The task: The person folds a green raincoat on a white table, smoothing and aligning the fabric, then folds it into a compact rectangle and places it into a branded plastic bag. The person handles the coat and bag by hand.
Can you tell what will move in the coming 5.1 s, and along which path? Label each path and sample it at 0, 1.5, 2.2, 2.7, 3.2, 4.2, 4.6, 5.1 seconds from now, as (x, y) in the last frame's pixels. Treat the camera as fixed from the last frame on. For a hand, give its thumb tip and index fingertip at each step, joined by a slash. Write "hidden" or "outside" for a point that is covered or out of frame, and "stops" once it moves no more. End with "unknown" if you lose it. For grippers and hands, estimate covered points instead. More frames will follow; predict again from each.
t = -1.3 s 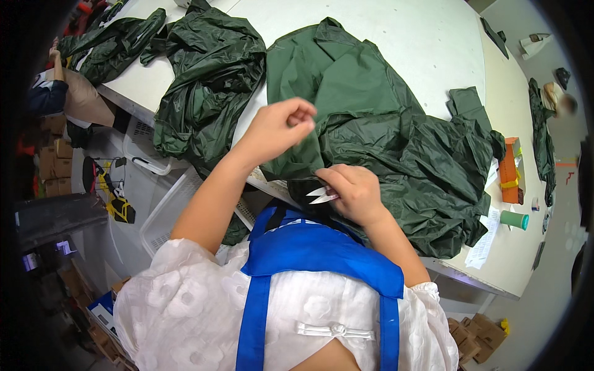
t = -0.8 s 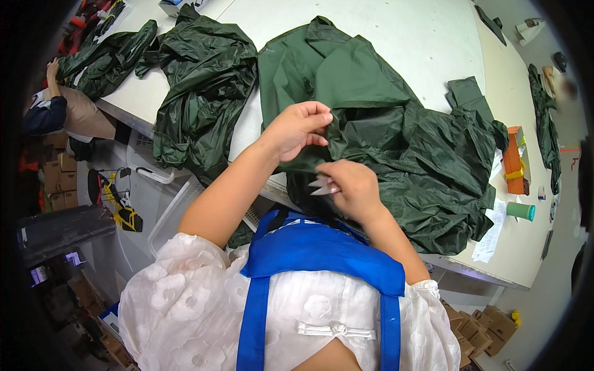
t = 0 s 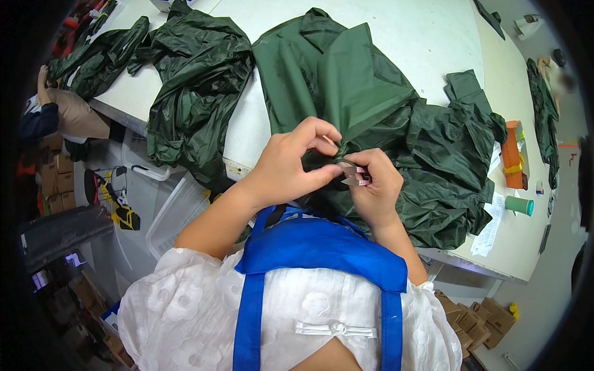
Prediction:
green raincoat: (381, 139) (346, 139) (392, 124) (409, 124) hidden (384, 121) (408, 144) (405, 141)
small thread snips: (354, 174) (481, 184) (555, 260) hidden hidden hidden hidden hidden
left hand: (331, 164)/(335, 137) (253, 78)/(242, 78) (108, 22)/(118, 18) outside unknown
right hand: (353, 169)/(351, 160) (473, 186)/(472, 191) (556, 248)/(550, 256) unknown

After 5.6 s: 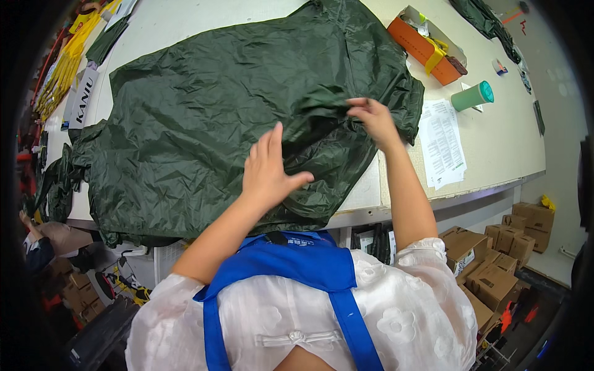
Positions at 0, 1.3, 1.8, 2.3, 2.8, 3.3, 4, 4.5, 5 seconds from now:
green raincoat: (255, 121) (203, 151) (174, 169) (158, 173) (211, 155) (203, 162) (208, 156) (210, 155) (214, 156)
small thread snips: hidden hidden (243, 174) hidden hidden hidden (337, 167) (338, 168) hidden
left hand: (304, 173)/(280, 128) (201, 197)/(186, 186) (200, 202)/(204, 184) (186, 225)/(185, 217) (167, 191)/(165, 180) (176, 200)/(176, 200) (177, 179)/(179, 171) (170, 171)/(169, 167) (150, 228)/(148, 237)
right hand: (354, 109)/(350, 103) (252, 169)/(248, 169) (225, 199)/(227, 168) (234, 204)/(217, 196) (337, 213)/(323, 185) (362, 220)/(346, 190) (338, 167)/(336, 150) (338, 170)/(335, 152) (369, 223)/(362, 203)

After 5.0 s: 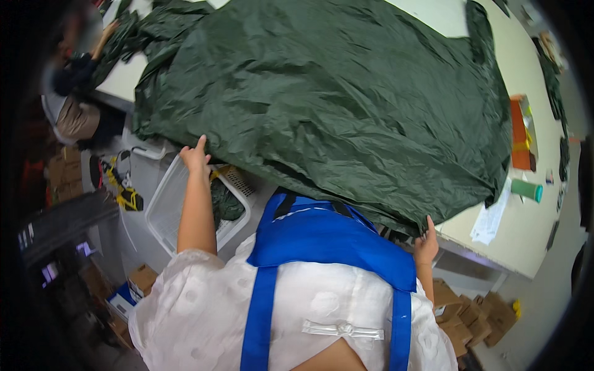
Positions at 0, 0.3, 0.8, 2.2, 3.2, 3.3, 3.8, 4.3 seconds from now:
green raincoat: (334, 107) (326, 109) (366, 84) (385, 116) (383, 99) (383, 97) (412, 91) (403, 120)
left hand: (204, 137)/(191, 144) (192, 144)/(185, 147) (236, 18)/(232, 22) (313, 108)/(315, 81) (455, 128)/(464, 112) (455, 128)/(465, 112) (446, 124)/(454, 113) (446, 102)/(443, 94)
right hand: (420, 240)/(427, 221) (426, 239)/(427, 223) (480, 153)/(485, 152) (463, 182)/(461, 178) (488, 75)/(490, 81) (490, 76)/(490, 80) (447, 84)/(442, 71) (468, 179)/(481, 159)

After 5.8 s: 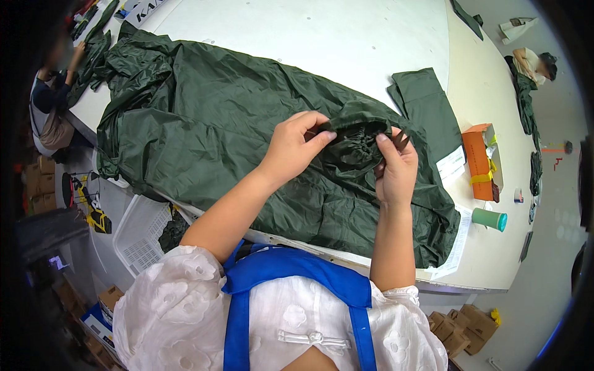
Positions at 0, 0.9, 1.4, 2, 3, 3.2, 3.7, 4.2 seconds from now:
green raincoat: (278, 158) (302, 145) (302, 145) (299, 154) (288, 149) (301, 149) (313, 157) (294, 151)
small thread snips: (399, 141) (422, 162) (432, 173) (429, 154) (442, 168) stops
left hand: (329, 136)/(327, 125) (371, 143)/(373, 150) (366, 136)/(371, 145) (257, 81)/(259, 70) (254, 101)/(249, 93) (252, 93)/(250, 90) (248, 85)/(245, 85) (245, 75)/(239, 78)
right hand: (381, 135)/(380, 128) (395, 145)/(402, 144) (400, 163)/(405, 163) (426, 151)/(432, 149) (394, 157)/(407, 138) (398, 202)/(410, 174) (437, 211)/(436, 208) (397, 138)/(406, 123)

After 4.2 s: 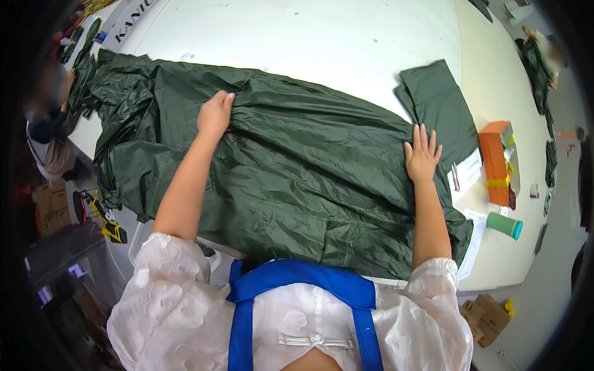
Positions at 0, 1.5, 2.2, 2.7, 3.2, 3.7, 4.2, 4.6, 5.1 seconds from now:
green raincoat: (292, 172) (262, 166) (274, 162) (307, 154) (315, 169) (303, 217) (342, 233) (359, 236) (328, 232)
left hand: (230, 92)/(224, 96) (151, 171)/(149, 180) (193, 137)/(186, 116) (261, 58)/(258, 42) (310, 90)/(311, 78) (239, 235)/(239, 230) (271, 244)/(295, 230) (265, 240)/(288, 223) (281, 246)/(296, 224)
right hand: (407, 144)/(417, 127) (315, 226)/(314, 204) (334, 220)/(335, 197) (433, 157)/(436, 140) (450, 177)/(455, 165) (405, 284)/(409, 279) (456, 262)/(462, 250) (469, 246)/(471, 243) (426, 244)/(436, 227)

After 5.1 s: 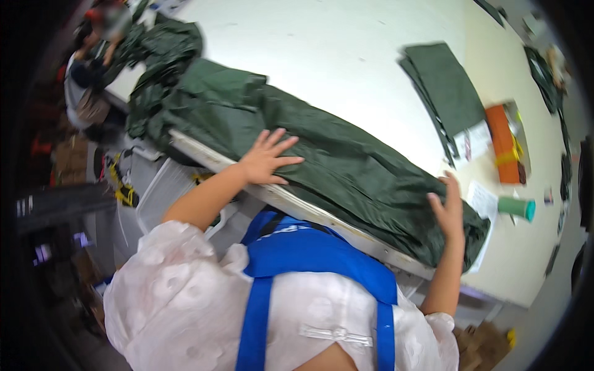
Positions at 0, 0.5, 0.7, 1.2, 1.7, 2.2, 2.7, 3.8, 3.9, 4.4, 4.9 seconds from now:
green raincoat: (329, 167) (279, 138) (273, 136) (266, 127) (246, 110) (292, 129) (290, 149) (228, 117) (228, 119) (240, 124) (229, 118)
small thread snips: (467, 146) (467, 146) (467, 146) (467, 146) (467, 146) (467, 146) (468, 151) (199, 80) (202, 84) (214, 78) (186, 75)
left hand: (283, 182)/(300, 159) (226, 99)/(241, 83) (224, 67)/(231, 52) (226, 82)/(238, 76) (181, 67)/(185, 61) (208, 109)/(208, 90) (199, 104)/(188, 100) (199, 114)/(200, 106) (206, 116)/(204, 107) (202, 95)/(193, 94) (192, 89)/(194, 90)
right hand: (430, 196)/(440, 178) (360, 158)/(373, 132) (362, 159)/(376, 135) (355, 154)/(363, 143) (380, 163)/(382, 152) (333, 156)/(342, 132) (481, 170)/(488, 165) (206, 90)/(213, 84) (209, 94)/(216, 88) (224, 92)/(227, 87) (203, 81)/(206, 69)

